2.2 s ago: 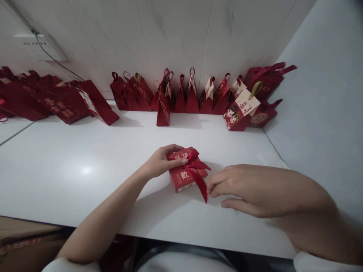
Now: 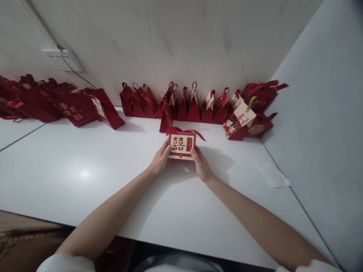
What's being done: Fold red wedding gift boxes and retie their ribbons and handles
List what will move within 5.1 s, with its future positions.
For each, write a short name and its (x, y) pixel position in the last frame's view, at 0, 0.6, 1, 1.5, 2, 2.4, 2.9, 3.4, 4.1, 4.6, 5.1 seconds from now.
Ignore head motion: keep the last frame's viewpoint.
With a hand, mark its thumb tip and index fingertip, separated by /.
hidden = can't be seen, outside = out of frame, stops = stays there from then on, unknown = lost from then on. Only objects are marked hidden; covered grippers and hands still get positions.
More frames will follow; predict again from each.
left hand: (171, 145)/(172, 136) (171, 146)/(171, 136) (172, 146)/(171, 136) (172, 146)/(172, 136) (172, 145)/(173, 137) (168, 142)/(171, 133) (168, 142)/(176, 141) (166, 141)/(177, 146) unknown
right hand: (191, 148)/(187, 142) (193, 149)/(191, 141) (194, 149)/(192, 142) (194, 149)/(192, 142) (196, 148)/(193, 140) (192, 155)/(202, 135) (195, 152)/(193, 138) (195, 149)/(192, 140) (196, 148)/(196, 139) (191, 154)/(191, 138) (188, 157)/(190, 138)

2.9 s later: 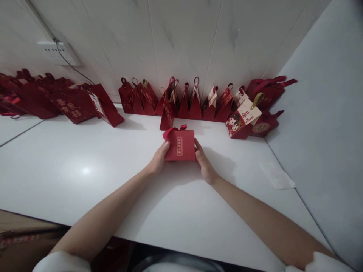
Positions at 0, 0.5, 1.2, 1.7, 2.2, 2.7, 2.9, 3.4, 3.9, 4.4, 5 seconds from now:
right hand: (196, 151)/(194, 137) (196, 148)/(193, 139) (197, 147)/(197, 137) (192, 153)/(191, 137) (189, 157)/(191, 137) (189, 157)/(191, 137) (189, 156)/(191, 137) (191, 155)/(195, 136) (192, 160)/(198, 138) (191, 157)/(200, 138) (184, 163)/(200, 138)

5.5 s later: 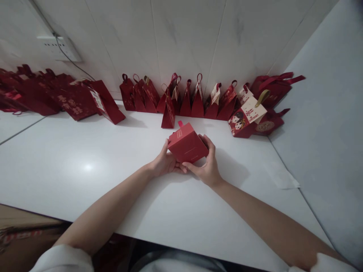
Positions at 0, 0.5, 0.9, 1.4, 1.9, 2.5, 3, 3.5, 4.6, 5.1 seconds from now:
red double-happiness gift box with ribbon bow: (187, 144) (187, 144) (187, 144) (186, 141) (189, 150) (181, 153) (176, 151) (175, 153) (175, 155) (178, 157)
left hand: (166, 138)/(193, 158) (166, 138)/(193, 156) (166, 138)/(193, 156) (179, 148)/(183, 140) (180, 167)/(184, 139) (167, 142)/(168, 135) (174, 144)/(168, 129) (176, 142)/(168, 130) (179, 146)/(172, 140) (181, 149)/(173, 142)
right hand: (184, 164)/(205, 135) (185, 163)/(204, 135) (185, 163)/(203, 135) (203, 149)/(199, 136) unknown

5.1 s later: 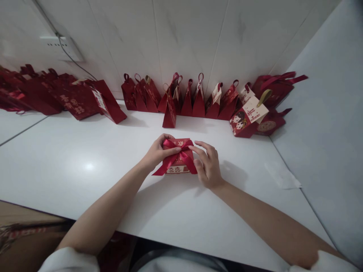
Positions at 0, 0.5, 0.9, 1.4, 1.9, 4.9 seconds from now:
red double-happiness gift box with ribbon bow: (179, 156) (183, 161) (182, 161) (183, 161) (165, 164) hidden
left hand: (182, 148)/(175, 141) (186, 153)/(182, 144) (187, 153)/(181, 145) (187, 153)/(181, 145) (158, 140)/(162, 123) unknown
right hand: (196, 159)/(190, 147) (198, 159)/(190, 144) (197, 164)/(187, 151) (202, 157)/(192, 142) (211, 141)/(197, 143) outside

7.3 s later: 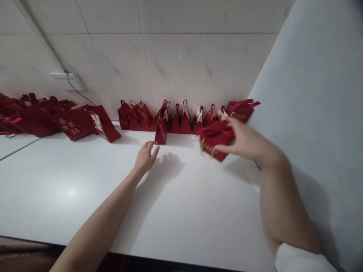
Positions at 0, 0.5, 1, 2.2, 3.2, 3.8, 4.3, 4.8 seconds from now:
red gift box with bow and gold rope handles: (216, 141) (179, 182) (172, 189) (183, 176) (180, 177) stops
left hand: (158, 147)/(158, 144) (171, 160)/(173, 157) (173, 164)/(166, 175) (174, 168)/(176, 161) (177, 167)/(168, 173) (174, 170)/(170, 170) (176, 167)/(169, 174) (175, 161)/(166, 173)
right hand: (213, 148)/(222, 117) (192, 175)/(185, 163) (190, 148)/(188, 150) (193, 159)/(192, 161) (192, 167)/(188, 166) (189, 164)/(189, 164) (189, 165)/(190, 167) (190, 162)/(187, 164)

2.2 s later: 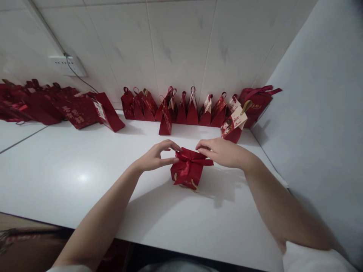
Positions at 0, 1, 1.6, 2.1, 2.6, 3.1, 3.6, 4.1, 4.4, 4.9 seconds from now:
left hand: (179, 160)/(181, 152) (182, 158)/(172, 165) (179, 162)/(175, 162) (181, 159)/(173, 166) (180, 152)/(170, 164) (186, 164)/(176, 165) (185, 162)/(178, 166) (187, 160)/(178, 163) (188, 161)/(178, 164) (184, 154)/(184, 157)
right hand: (200, 150)/(198, 153) (199, 160)/(195, 158) (196, 156)/(195, 156) (196, 158)/(196, 159) (196, 154)/(193, 156) (193, 143)/(187, 144) (186, 152)/(182, 147) (173, 176)/(173, 185) (170, 179)/(173, 189) (191, 142)/(187, 149)

